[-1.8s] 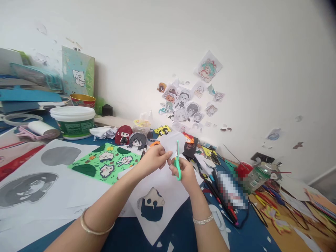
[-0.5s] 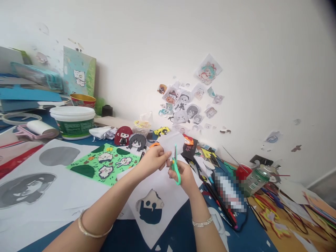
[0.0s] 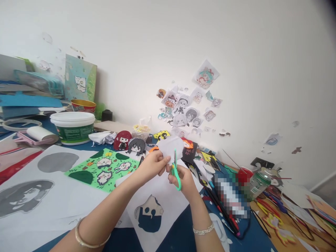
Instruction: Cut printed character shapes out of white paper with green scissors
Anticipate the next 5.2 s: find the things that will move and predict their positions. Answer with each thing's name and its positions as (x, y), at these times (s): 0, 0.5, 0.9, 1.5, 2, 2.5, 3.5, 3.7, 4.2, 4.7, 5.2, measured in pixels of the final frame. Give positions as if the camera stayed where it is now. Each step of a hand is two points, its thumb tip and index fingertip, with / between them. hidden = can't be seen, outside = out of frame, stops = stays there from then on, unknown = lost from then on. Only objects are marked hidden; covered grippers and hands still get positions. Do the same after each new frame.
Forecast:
green scissors: (176, 174) (176, 173) (175, 175) (175, 174) (174, 174) (174, 173) (177, 171) (176, 170) (178, 171) (182, 173) (186, 174)
rounded white paper cutout: (171, 148) (172, 148) (173, 151) (175, 151) (175, 151) (175, 150) (174, 148) (173, 148) (174, 148) (173, 151) (175, 154)
left hand: (172, 156)/(166, 166) (173, 156)/(166, 165) (172, 158)/(162, 165) (172, 159)/(163, 167) (171, 159)/(162, 165) (171, 159)/(163, 166) (175, 159)/(166, 166) (174, 159)/(165, 166) (175, 158)/(171, 164) (181, 165)/(178, 162) (178, 163)/(176, 168)
right hand: (168, 177)/(168, 172) (168, 178)/(168, 173) (167, 180)/(167, 176) (168, 180)/(168, 177) (168, 180)/(168, 176) (167, 180)/(167, 175) (169, 175)/(169, 174) (168, 174)/(169, 173) (169, 175)/(169, 170) (174, 175)/(171, 171) (178, 175)/(174, 172)

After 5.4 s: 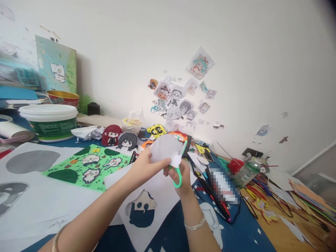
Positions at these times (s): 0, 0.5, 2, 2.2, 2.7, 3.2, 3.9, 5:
green scissors: (179, 168) (178, 169) (173, 169) (173, 169) (174, 167) (182, 155) (176, 154) (175, 157)
white paper sheet with printed characters: (151, 194) (151, 194) (149, 193) (148, 194) (149, 192) (150, 191) (150, 187) (148, 188)
rounded white paper cutout: (166, 149) (164, 151) (159, 151) (159, 152) (161, 150) (161, 156) (159, 154) (142, 156)
left hand: (170, 160)/(169, 162) (171, 160)/(169, 160) (165, 157)/(162, 158) (165, 156)/(162, 157) (166, 155)/(165, 154) (164, 163)/(160, 169) (161, 156)/(158, 157) (142, 156)/(141, 156)
right hand: (170, 170)/(167, 168) (168, 173)/(167, 171) (162, 177)/(164, 172) (162, 176)/(164, 172) (164, 172)/(164, 168) (172, 160)/(174, 153) (167, 159)/(170, 152) (180, 164)/(177, 155)

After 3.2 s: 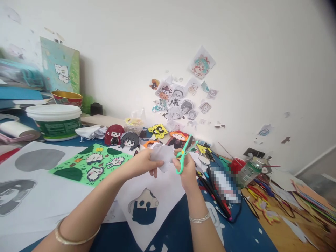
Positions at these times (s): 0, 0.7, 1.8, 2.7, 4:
green scissors: (183, 154) (178, 154) (177, 156) (220, 168) hidden
white paper sheet with printed characters: (152, 190) (153, 185) (149, 187) (209, 138) hidden
rounded white paper cutout: (163, 155) (161, 153) (146, 156) (164, 195) (160, 197)
left hand: (166, 162)/(162, 168) (163, 155)/(160, 156) (144, 155)/(143, 155) (159, 194)/(156, 189) (122, 141)/(121, 138)
right hand: (173, 159)/(175, 152) (169, 158)/(172, 151) (182, 163)/(178, 154) (213, 160)/(215, 161) unknown

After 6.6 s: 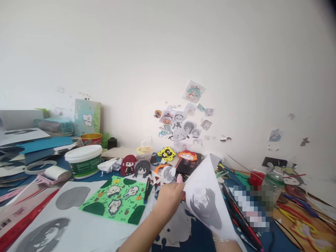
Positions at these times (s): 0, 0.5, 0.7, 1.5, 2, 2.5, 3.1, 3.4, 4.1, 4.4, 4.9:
green scissors: hidden (218, 178) (219, 175) (200, 173) (217, 181) (202, 180) (199, 173) (210, 174) (203, 175) (198, 179) (192, 180)
white paper sheet with printed characters: (206, 200) (190, 177) (178, 164) (183, 185) (200, 182) (187, 199) (173, 196) (161, 172) (174, 165) (174, 170) (171, 168)
left hand: (179, 189)/(183, 188) (169, 179)/(175, 175) (163, 169)/(164, 167) (166, 178)/(176, 170) (166, 174)/(168, 168) (175, 178)/(175, 163) (170, 169)/(168, 164) (151, 158)/(147, 152) (147, 156)/(142, 147) (167, 177)/(167, 165) (169, 173)/(171, 171)

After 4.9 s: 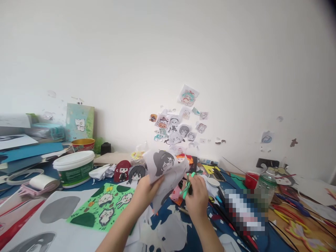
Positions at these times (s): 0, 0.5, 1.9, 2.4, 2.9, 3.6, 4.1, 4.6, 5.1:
green scissors: (187, 185) (196, 179) hidden hidden (203, 180) (182, 184) (167, 197) (173, 190) (173, 190)
white paper sheet with printed characters: (165, 174) (161, 167) (227, 208) (226, 213) (184, 161) (154, 153) (155, 152) (160, 156) (159, 157)
left hand: (163, 179)/(165, 177) (164, 174)/(166, 191) (194, 225)/(208, 217) (194, 222)/(204, 215) (163, 179)/(168, 177) (146, 166)/(151, 178) (151, 169)/(156, 183) (161, 174)/(165, 185) (163, 175)/(165, 187)
right hand: (189, 185)/(184, 177) (189, 178)/(189, 177) unknown

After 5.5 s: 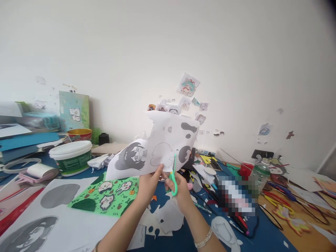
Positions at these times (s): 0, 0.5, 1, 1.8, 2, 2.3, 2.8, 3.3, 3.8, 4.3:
green scissors: (173, 177) (174, 178) (176, 175) (176, 176) (177, 175) (178, 176) (178, 176) (182, 173) stops
white paper sheet with printed characters: (159, 147) (159, 147) (162, 147) (161, 149) (161, 148) (161, 149) (163, 147) (163, 153) (163, 154) (163, 158)
left hand: (163, 165)/(165, 176) (164, 165)/(165, 176) (165, 165)/(165, 180) (166, 166)/(166, 181) (166, 166)/(165, 181) (163, 164)/(163, 179) (166, 166)/(165, 179) (170, 168)/(168, 184) stops
right hand: (165, 179)/(165, 178) (165, 178)/(166, 178) (169, 177)/(169, 178) (168, 178)/(168, 176) (171, 176)/(168, 178) (179, 179)/(171, 182) (179, 178)/(170, 183) (177, 174)/(175, 182) (176, 175)/(178, 182) (175, 174)/(178, 180)

